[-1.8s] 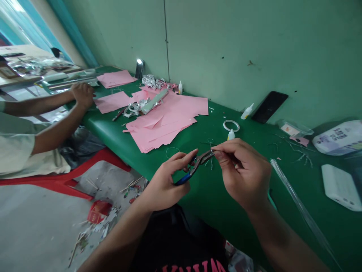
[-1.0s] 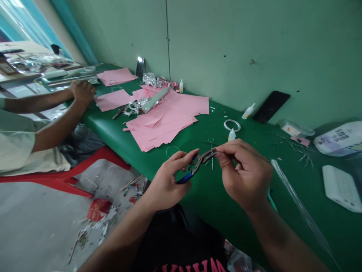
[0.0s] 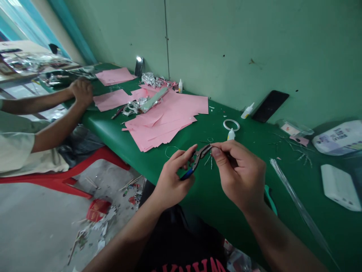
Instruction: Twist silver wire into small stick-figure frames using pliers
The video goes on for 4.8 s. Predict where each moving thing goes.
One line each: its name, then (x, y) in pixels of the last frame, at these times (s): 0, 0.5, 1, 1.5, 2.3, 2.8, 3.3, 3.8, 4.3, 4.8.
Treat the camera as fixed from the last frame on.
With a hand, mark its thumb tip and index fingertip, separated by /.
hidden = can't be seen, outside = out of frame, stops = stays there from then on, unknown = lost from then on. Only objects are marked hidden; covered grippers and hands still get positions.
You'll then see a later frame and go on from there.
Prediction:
blue-handled pliers: (196, 161) (191, 159) (193, 153) (196, 177) stops
long curved silver wire: (170, 150) (170, 150) (170, 150) (170, 150) (204, 139) (205, 142) (204, 148) (202, 151) (206, 159) (195, 148)
tiny silver wire piece: (211, 146) (213, 143) (233, 133) (227, 135) (214, 143) (215, 144) (212, 145) (205, 151) hidden hidden
left hand: (188, 174)/(198, 145) (184, 168)/(190, 145) (196, 164)/(188, 151) (170, 154)/(171, 152) (200, 156)/(201, 161) (197, 159)/(199, 164) (196, 157)/(196, 162) (198, 155)/(201, 148) (203, 163)/(206, 162) (188, 149)/(188, 154)
right hand: (216, 150)/(210, 151) (220, 146)/(215, 146) (237, 135)/(234, 134) (231, 138)/(228, 138) (220, 148)/(213, 145) (221, 148)/(217, 148) (216, 150)/(213, 149) (211, 155)/(205, 152) (213, 160)/(208, 163) (219, 156)/(216, 153)

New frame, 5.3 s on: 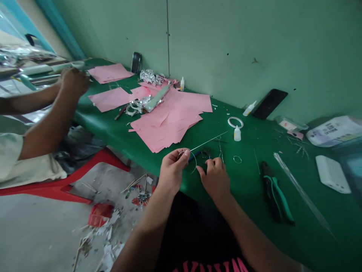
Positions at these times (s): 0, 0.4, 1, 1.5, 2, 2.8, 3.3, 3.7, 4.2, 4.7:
blue-handled pliers: (201, 156) (201, 156) (203, 159) (233, 161) (235, 157) (244, 153) (242, 152) (242, 187) (238, 189) (238, 190)
long curved silver wire: (196, 149) (195, 154) (185, 151) (205, 168) (218, 171) (222, 174) (219, 167) (221, 168) (222, 172) (222, 174)
left hand: (191, 150)/(190, 153) (191, 155)/(189, 158) (182, 153)/(181, 154) (203, 165)/(201, 170) (217, 171)/(213, 177) (225, 179)/(228, 184) (221, 174)/(223, 181) (220, 173)/(223, 182) (221, 176)/(226, 185) (221, 177)/(223, 189)
right hand: (200, 166)/(206, 163) (213, 173)/(208, 172) (198, 171)/(203, 166) (222, 176)/(219, 169) (222, 169)/(220, 168) (236, 160)/(231, 162) (240, 159)/(229, 157) (241, 200)/(233, 192) (240, 201)/(233, 197) (241, 204)/(235, 200)

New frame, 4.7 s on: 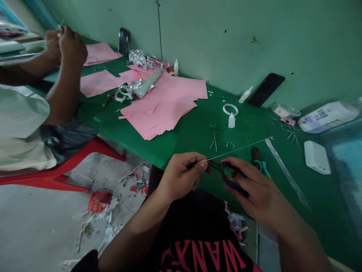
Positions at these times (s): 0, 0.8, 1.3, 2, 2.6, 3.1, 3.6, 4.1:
blue-handled pliers: (226, 173) (226, 174) (227, 174) (226, 174) (226, 175) (234, 173) (231, 171) (234, 131)
long curved silver wire: (212, 159) (210, 165) (212, 161) (212, 159) (211, 158) (214, 158) (211, 160) (221, 145)
left hand: (210, 160)/(212, 171) (208, 162)/(207, 173) (209, 162)/(209, 172) (207, 161)/(212, 166) (206, 160)/(211, 165) (208, 158)/(211, 166) (209, 157)/(210, 166) (216, 150)/(217, 159)
right hand: (229, 185)/(224, 182) (233, 183)/(227, 180) (232, 186)/(226, 181) (226, 186)/(220, 178) (228, 182)/(221, 177) (229, 182)/(219, 171) (230, 180)/(223, 175) (223, 144)/(219, 148)

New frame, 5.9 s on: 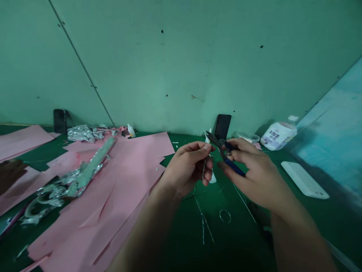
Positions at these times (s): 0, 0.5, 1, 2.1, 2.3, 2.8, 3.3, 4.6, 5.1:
blue-handled pliers: (225, 153) (236, 162) (230, 169) (229, 170) (230, 171) (221, 171) (215, 167) (224, 156) (249, 139)
long curved silver wire: (206, 153) (203, 134) (210, 140) (208, 142) (208, 143) (203, 156) (198, 146) (204, 144) (218, 147)
left hand: (212, 146)/(212, 152) (204, 140)/(204, 146) (210, 144)/(211, 153) (210, 145)/(209, 154) (209, 145)/(209, 154) (205, 143)/(206, 151) (200, 144)/(208, 142) (209, 144)/(208, 146) (213, 148)/(215, 150)
right hand: (220, 163)/(224, 168) (236, 175)/(229, 164) (233, 181)/(226, 172) (227, 181)/(228, 182) (226, 182)/(229, 186) (221, 178)/(226, 189) (212, 174)/(220, 184) (217, 165)/(221, 175) (224, 154)/(221, 152)

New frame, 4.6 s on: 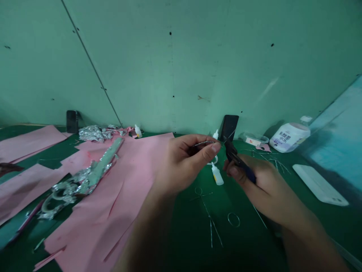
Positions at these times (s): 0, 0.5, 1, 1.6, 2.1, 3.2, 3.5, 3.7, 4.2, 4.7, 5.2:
blue-handled pliers: (235, 157) (268, 140) (284, 141) (257, 150) (245, 162) (267, 191) (283, 271) outside outside stops
long curved silver wire: (216, 144) (229, 148) (243, 153) (220, 139) (223, 144) (214, 152) (210, 203) (204, 235) (199, 246) (199, 257) (201, 260)
left hand: (222, 145)/(219, 147) (225, 149)/(227, 151) (237, 160)/(242, 159) (220, 144)/(216, 153) (221, 148)/(214, 158) (213, 144)/(213, 147) (217, 210)/(212, 209) (213, 242)/(207, 243) (204, 251)/(205, 248) (193, 257)/(200, 255) (189, 259)/(196, 252)
right hand: (228, 166)/(232, 177) (236, 155)/(232, 153) (245, 150)/(242, 154) (242, 159)/(237, 152) (241, 171)/(236, 170) (248, 197)/(251, 197) (263, 263)/(271, 254) (258, 263)/(269, 256) (219, 248)/(210, 247) (207, 258)/(200, 240) (217, 253)/(210, 236)

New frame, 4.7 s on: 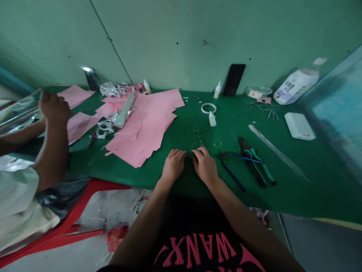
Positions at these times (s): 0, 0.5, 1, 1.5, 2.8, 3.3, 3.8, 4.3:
long curved silver wire: (189, 156) (189, 156) (192, 163) (190, 164) (191, 157) (186, 159) stops
small wire ring: (218, 144) (218, 144) (217, 142) (187, 147) (185, 147) (181, 143) (184, 143) (213, 138)
left hand: (185, 154)/(189, 155) (183, 155)/(187, 153) (184, 156)/(189, 154) (184, 158)/(189, 157) (182, 157)/(188, 154) (178, 156)/(180, 151) (177, 157)/(180, 155) (177, 157)/(179, 156)
right hand: (193, 155)/(191, 151) (199, 152)/(197, 149) (215, 143)/(217, 142) (188, 142)/(187, 142) (187, 144)/(186, 142) (181, 140)/(180, 138) (183, 140)/(181, 139) (210, 135)/(209, 131)

